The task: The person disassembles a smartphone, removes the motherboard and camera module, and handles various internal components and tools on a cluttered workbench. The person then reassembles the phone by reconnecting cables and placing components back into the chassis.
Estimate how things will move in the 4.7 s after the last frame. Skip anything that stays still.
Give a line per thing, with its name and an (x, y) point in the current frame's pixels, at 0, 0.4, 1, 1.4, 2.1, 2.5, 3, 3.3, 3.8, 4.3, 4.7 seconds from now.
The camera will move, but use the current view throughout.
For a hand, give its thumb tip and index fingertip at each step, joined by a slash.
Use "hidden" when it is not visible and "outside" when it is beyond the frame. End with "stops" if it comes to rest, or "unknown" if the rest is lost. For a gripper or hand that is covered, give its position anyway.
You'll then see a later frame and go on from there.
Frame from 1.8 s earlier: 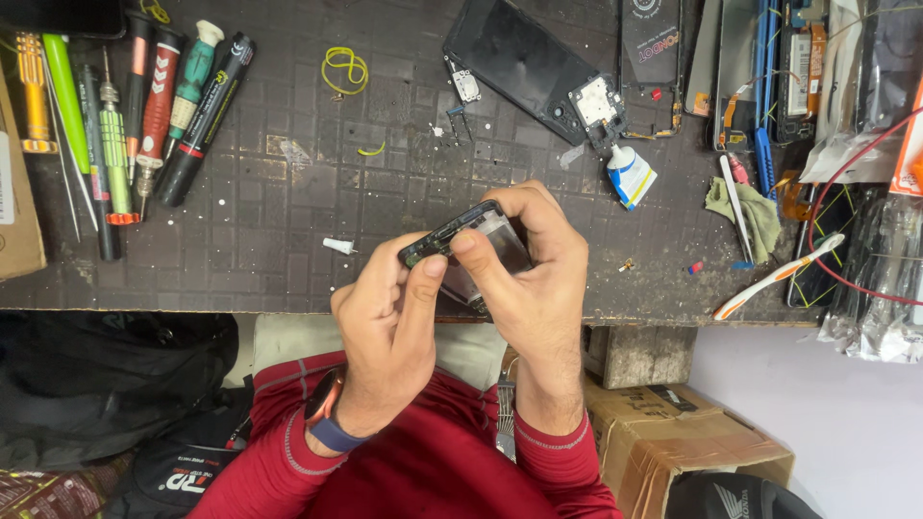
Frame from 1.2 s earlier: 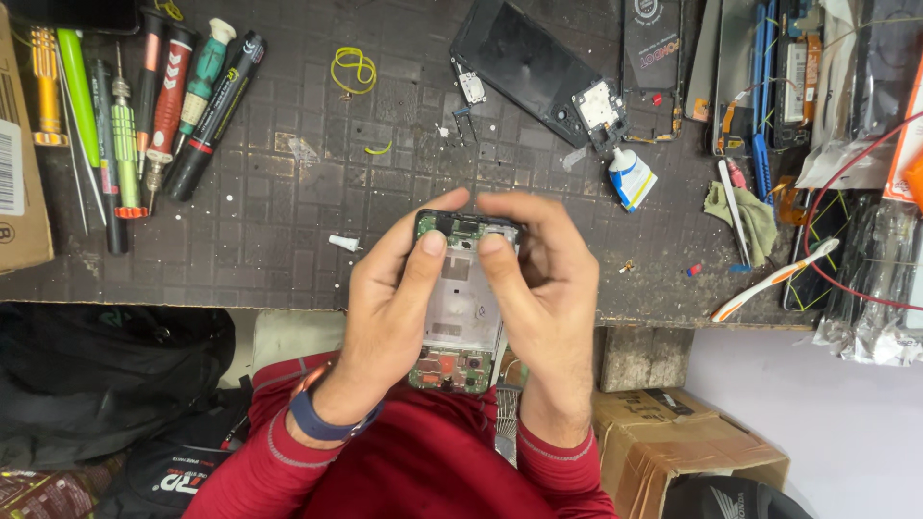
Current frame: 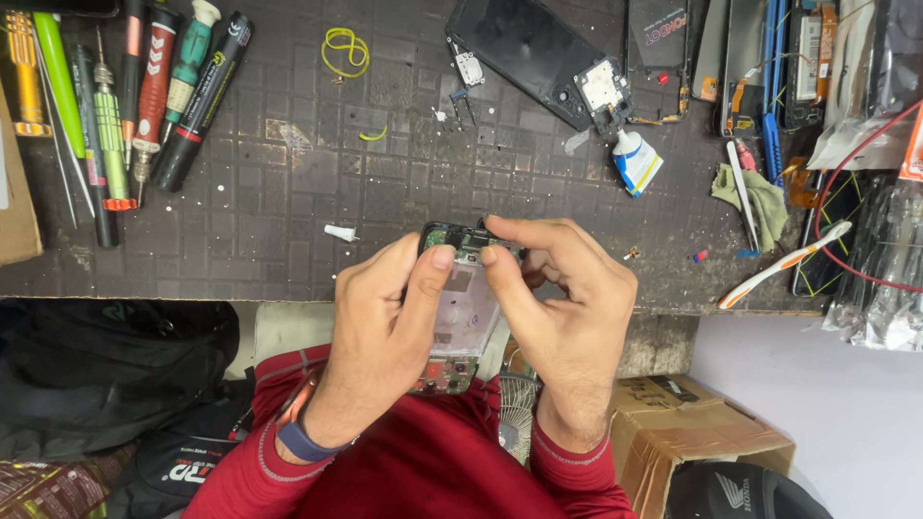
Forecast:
opened smartphone chassis: (461, 307) (459, 316) (458, 320) (464, 327) (475, 335) (473, 380) (471, 371) (460, 351) (449, 366) (429, 355) (444, 319)
small green charging circuit board: (453, 239) (454, 244) (455, 251) (453, 262) (471, 307) (465, 304) (458, 299) (454, 296) (448, 281) (449, 263) (434, 189)
left hand: (445, 247)/(435, 272) (432, 246)/(462, 263) (444, 256)/(444, 267) (459, 275)/(455, 275) (463, 317)/(465, 285) (468, 378)/(463, 357) (453, 379)/(450, 347) (436, 311)/(458, 286) (437, 329)/(456, 273) (414, 313)/(432, 251) (423, 295)/(451, 227)
right hand: (488, 252)/(499, 221) (485, 257)/(492, 226) (478, 257)/(493, 235) (481, 265)/(499, 244) (498, 321)/(524, 293) (487, 370)/(524, 351) (487, 373)/(521, 343) (484, 304)/(512, 291) (480, 299)/(480, 259) (469, 261)/(471, 242) (494, 232)/(498, 232)

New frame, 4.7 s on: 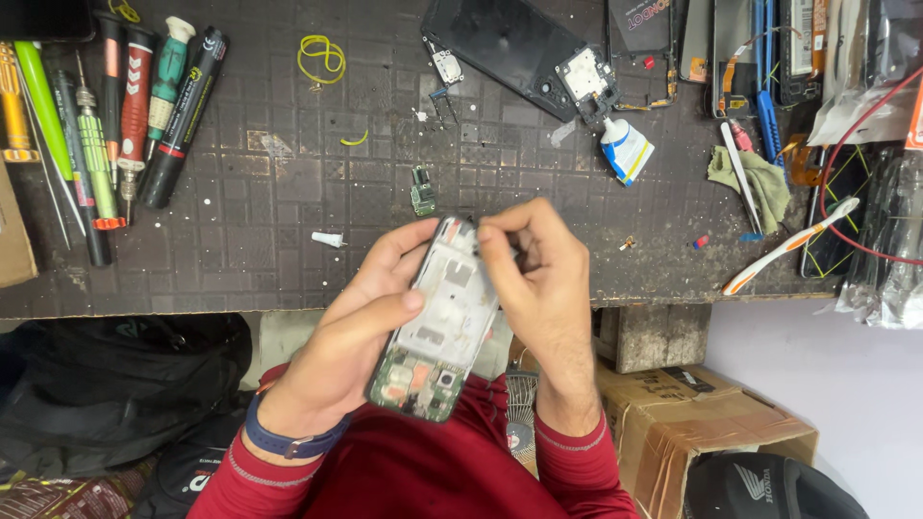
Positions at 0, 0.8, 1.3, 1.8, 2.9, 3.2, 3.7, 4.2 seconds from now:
opened smartphone chassis: (440, 320) (220, 236) (315, 192) (352, 184) (371, 184) (376, 184) stops
small green charging circuit board: (423, 190) (423, 190) (470, 200) (525, 249) (439, 269) (427, 269) (419, 269) (417, 271)
left hand: (416, 297)/(443, 227) (191, 268)/(287, 171) (234, 204)/(383, 148) (280, 185)/(420, 144) (298, 168)/(434, 151) (302, 167)/(436, 154) (305, 165)/(436, 154) (315, 169)/(424, 149)
right hand: (487, 230)/(492, 230) (453, 242)/(447, 212) (472, 207)/(483, 192) (509, 247)/(523, 237) (465, 272)/(463, 261) (461, 272)/(441, 263) (443, 276)/(436, 258) (452, 278)/(430, 261)

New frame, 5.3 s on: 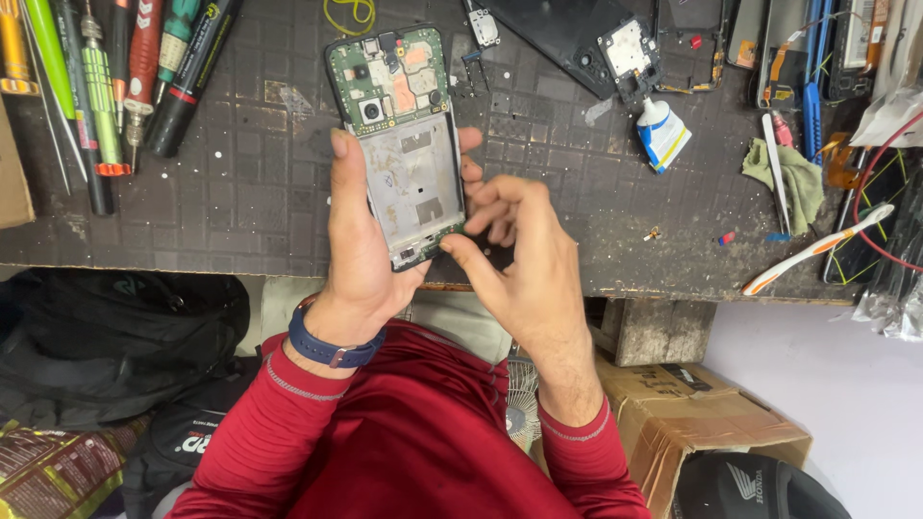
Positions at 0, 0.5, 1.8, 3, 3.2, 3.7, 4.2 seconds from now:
opened smartphone chassis: (401, 150) (427, 169) (510, 116) (547, 122) (542, 162) (525, 230) (529, 219)
small green charging circuit board: (436, 242) (454, 274) (505, 203) (478, 208) (467, 228) (452, 248) (462, 235)
left hand: (323, 136)/(442, 119) (346, 149)/(470, 137) (463, 170)/(480, 207) (460, 199)/(462, 178) (448, 209)/(456, 189) (450, 234)/(449, 195) (463, 221)/(451, 189)
right hand: (444, 238)/(489, 193) (464, 268)/(473, 239) (537, 191)/(506, 186) (486, 222)/(482, 191) (505, 243)/(537, 190) (580, 241)/(625, 205) (578, 230)/(618, 194)

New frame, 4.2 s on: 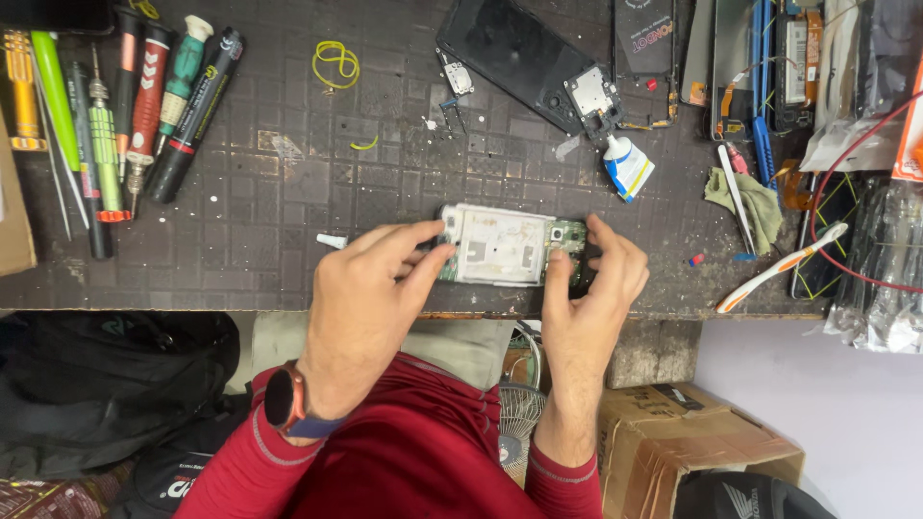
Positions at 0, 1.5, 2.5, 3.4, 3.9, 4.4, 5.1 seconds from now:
opened smartphone chassis: (511, 248) (492, 245) stops
small green charging circuit board: (447, 265) (425, 258) stops
tiny gold flex connector: hidden (625, 259) (501, 266) (447, 286) (459, 278) (459, 252) (508, 250)
left hand: (448, 252)/(436, 222) (409, 289)/(366, 193) (443, 293)/(419, 219) (439, 299)/(428, 292) (437, 295)/(426, 258) (425, 274)/(417, 242) (447, 287)/(438, 211)
right hand: (559, 256)/(594, 221) (622, 269)/(639, 260) (507, 276)/(511, 264) (457, 300)/(466, 282) (475, 292)/(469, 274) (474, 254)/(481, 237) (513, 250)/(514, 248)

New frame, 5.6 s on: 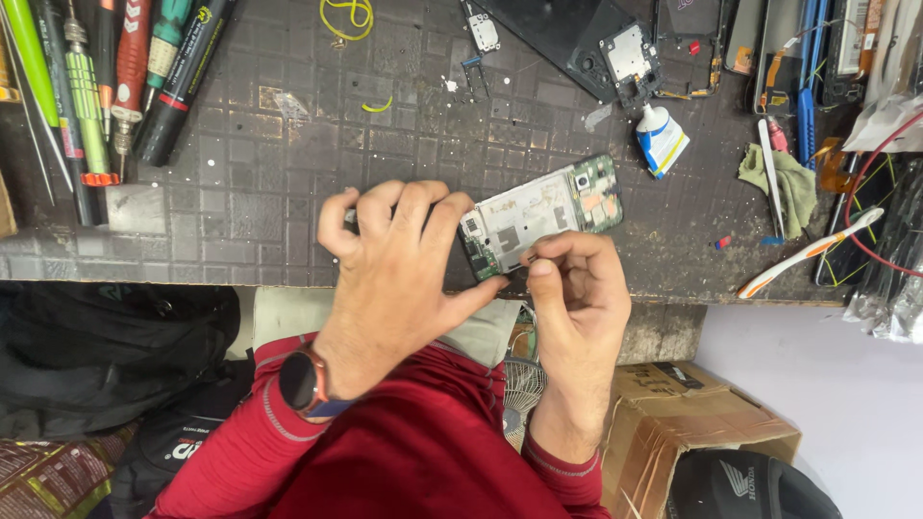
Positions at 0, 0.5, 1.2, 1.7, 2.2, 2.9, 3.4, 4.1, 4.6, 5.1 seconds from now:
opened smartphone chassis: (539, 218) (511, 189) stops
tiny gold flex connector: (531, 257) (510, 268) (482, 265) (475, 254) (473, 256) (475, 262) hidden hidden hidden hidden
left hand: (497, 284)/(460, 203) (496, 272)/(424, 218) (467, 288)/(456, 232) (473, 286)/(456, 231) (472, 288)/(455, 231) (464, 287)/(463, 250) (457, 268)/(464, 247) (440, 277)/(464, 243) (443, 281)/(464, 247) (441, 270)/(462, 245)
right hand: (537, 261)/(548, 248) (515, 278)/(529, 265) (492, 266)/(500, 261) (485, 258)/(493, 249) (483, 260)/(484, 249) (485, 272)/(491, 255) (461, 309)/(480, 257) (456, 313)/(480, 258) (452, 315)/(480, 259) (451, 315)/(489, 260)

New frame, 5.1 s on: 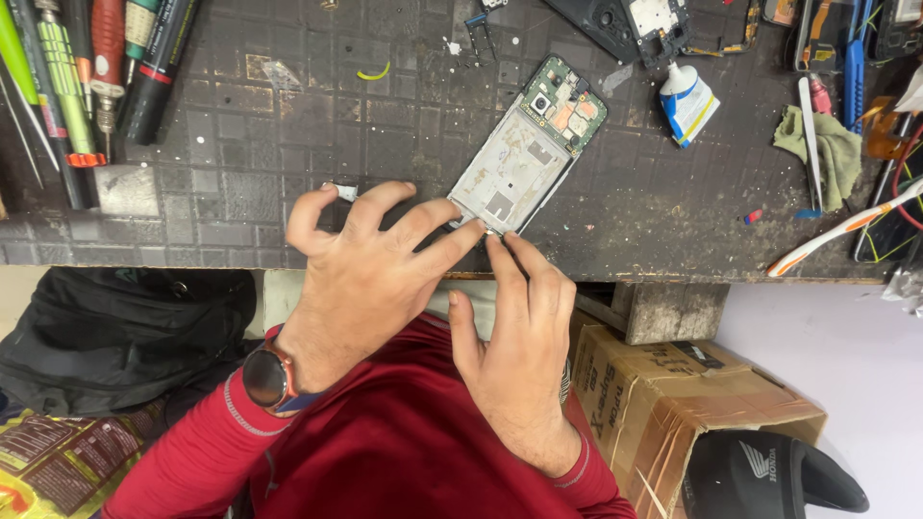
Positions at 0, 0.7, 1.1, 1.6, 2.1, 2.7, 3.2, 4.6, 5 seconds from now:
right hand: (460, 297)/(499, 239) (458, 301)/(490, 238) (459, 303)/(505, 245) (465, 300)/(499, 242) (477, 287)/(491, 238) (508, 268)/(514, 242) (509, 267)/(494, 236) stops

